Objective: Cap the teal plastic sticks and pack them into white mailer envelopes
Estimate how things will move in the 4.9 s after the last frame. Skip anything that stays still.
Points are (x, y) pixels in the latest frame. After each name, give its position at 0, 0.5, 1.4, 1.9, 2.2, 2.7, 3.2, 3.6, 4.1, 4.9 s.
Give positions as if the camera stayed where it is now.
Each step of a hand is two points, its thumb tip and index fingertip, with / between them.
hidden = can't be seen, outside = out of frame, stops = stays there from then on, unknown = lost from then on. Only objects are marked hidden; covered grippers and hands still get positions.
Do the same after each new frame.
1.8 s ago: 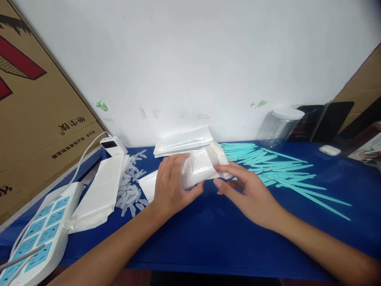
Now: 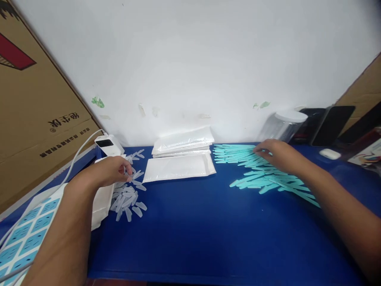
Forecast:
teal plastic stick: hidden hidden hidden (226, 163) (223, 171) (230, 164) (233, 165) (234, 163) (226, 165) (222, 177)
translucent plastic cap: hidden hidden (138, 168) (185, 167) (203, 181) hidden hidden hidden (191, 170) (200, 175)
left hand: (133, 179)/(129, 176) (130, 181)/(127, 177) (143, 169)/(136, 171) (187, 170)/(180, 172) (191, 175)/(183, 180) (209, 193)/(217, 186) (203, 191)/(207, 191) (203, 183)/(206, 187) (194, 168)/(190, 168) (199, 175)/(194, 173)
right hand: (257, 152)/(253, 154) (254, 156)/(253, 159) (254, 149)/(253, 151) (228, 167)/(223, 164) (223, 173)/(217, 172) (228, 165)/(224, 164) (229, 164)/(225, 164) (229, 164)/(226, 162) (226, 164)/(224, 172) (220, 180)/(214, 182)

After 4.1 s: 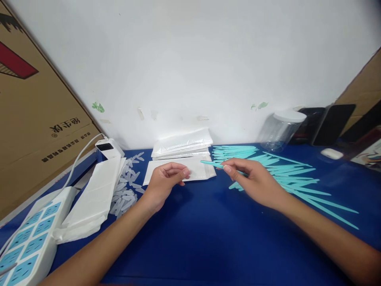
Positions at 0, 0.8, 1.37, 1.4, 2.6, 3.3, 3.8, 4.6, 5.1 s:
teal plastic stick: (223, 167) (219, 179) (214, 186) (214, 187) (208, 186) stops
teal plastic stick: hidden hidden hidden hidden hidden hidden (218, 170) (216, 178) (211, 181)
translucent plastic cap: (189, 172) (198, 177) (197, 185) (197, 186) (192, 190) stops
translucent plastic cap: hidden hidden hidden hidden (160, 166) (184, 173) (190, 172) (198, 179) (195, 182)
left hand: (191, 170)/(188, 170) (196, 177)/(192, 175) (180, 172)/(174, 172) (174, 169)/(167, 171) (165, 172)/(159, 172) (187, 174)/(185, 169) (189, 173)/(187, 171) (196, 177)/(194, 182) (187, 171)/(183, 178)
right hand: (223, 166)/(222, 173) (218, 181)/(211, 184) (213, 188)/(210, 187) (213, 189)/(211, 188) (255, 156)/(251, 157) (249, 149)/(250, 150) (225, 170)/(219, 170) (219, 178)/(212, 178) (217, 180)/(211, 180)

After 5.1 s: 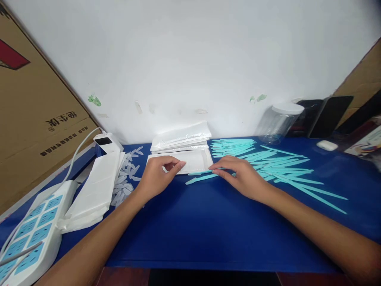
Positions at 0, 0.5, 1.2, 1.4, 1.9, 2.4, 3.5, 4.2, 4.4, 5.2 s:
teal plastic stick: hidden hidden hidden hidden hidden (217, 160) (211, 170) (205, 174) stops
translucent plastic cap: hidden hidden (153, 185) (166, 169) (179, 163) (180, 162) (192, 173) stops
translucent plastic cap: hidden hidden (146, 203) (146, 203) (146, 203) (146, 203) hidden (150, 205) (150, 205) (165, 181)
left hand: (185, 164)/(182, 171) (141, 200)/(143, 192) (157, 193)/(149, 194) (169, 173)/(169, 172) (182, 165)/(179, 162) (181, 159)/(179, 162) (191, 170)/(189, 170) (147, 213)/(148, 203) (153, 211)/(148, 206) (170, 184)/(170, 182)
right hand: (215, 171)/(209, 172) (212, 176)/(208, 175) (248, 143)/(247, 146) (255, 151)/(253, 153) (247, 157)/(256, 159) (227, 161)/(229, 162) (218, 167)/(220, 171) (221, 165)/(221, 167) (235, 150)/(236, 153) (254, 165)/(260, 162)

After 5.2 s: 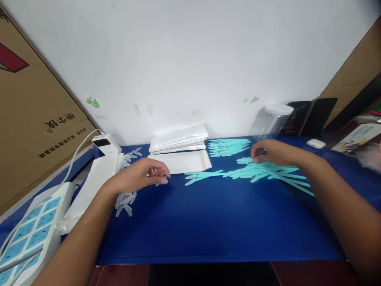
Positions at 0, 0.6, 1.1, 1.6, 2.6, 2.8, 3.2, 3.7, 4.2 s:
teal plastic stick: hidden (220, 160) (213, 167) (213, 168) (204, 173) stops
translucent plastic cap: (164, 180) (181, 164) (191, 167) (194, 166) (188, 175) hidden hidden hidden hidden
translucent plastic cap: hidden hidden hidden hidden hidden hidden hidden (137, 199) (149, 184)
left hand: (169, 182)/(169, 180) (183, 160)/(180, 162) (189, 163)/(186, 167) (191, 165)/(189, 167) unknown
right hand: (249, 163)/(255, 161) (221, 162)/(220, 162) (216, 169)/(213, 170) (214, 169)/(213, 170) (224, 157)/(223, 158) (251, 154)/(252, 154) (249, 157)/(255, 158) (247, 149)/(250, 151) (246, 149)/(249, 150)

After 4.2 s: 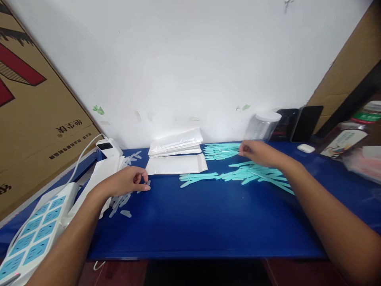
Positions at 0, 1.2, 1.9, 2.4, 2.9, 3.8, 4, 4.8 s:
bunch of capped teal sticks: hidden hidden hidden (198, 176) (198, 176) (195, 179) (195, 181) (196, 189)
translucent plastic cap: (147, 184) (189, 168) (192, 171) hidden hidden hidden hidden hidden
left hand: (153, 186)/(146, 186) (186, 167)/(189, 166) (189, 171)/(192, 171) (194, 186)/(190, 173) (190, 182)/(189, 177) (190, 183)/(188, 181) (185, 181)/(187, 183) (196, 193)/(194, 190)
right hand: (239, 153)/(242, 154) (210, 165)/(210, 168) (207, 170)/(207, 174) (207, 174)/(204, 174) (202, 182)/(202, 175) (204, 177)/(202, 177) (203, 179)/(201, 179) (208, 183)/(204, 186)

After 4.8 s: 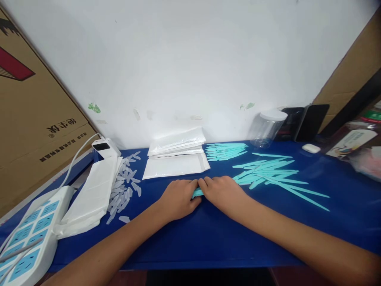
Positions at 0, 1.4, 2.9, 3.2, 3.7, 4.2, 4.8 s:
white bubble mailer envelope: (176, 165) (176, 165) (180, 175) (180, 178) (187, 181) (185, 181) (175, 171)
bunch of capped teal sticks: (198, 192) (198, 190) (218, 171) (219, 172) (217, 174) (214, 176) (205, 166)
left hand: (199, 197)/(197, 194) (198, 193)/(194, 191) (193, 191)/(185, 170) (194, 193)/(188, 164) (200, 201)/(203, 167) (199, 196)/(204, 164) (192, 180)/(191, 156)
right hand: (211, 186)/(206, 188) (196, 196)/(205, 192) (221, 170)/(232, 181) (220, 171)/(232, 182) (213, 178)/(219, 190) (208, 182)/(203, 185) (211, 167)/(208, 164)

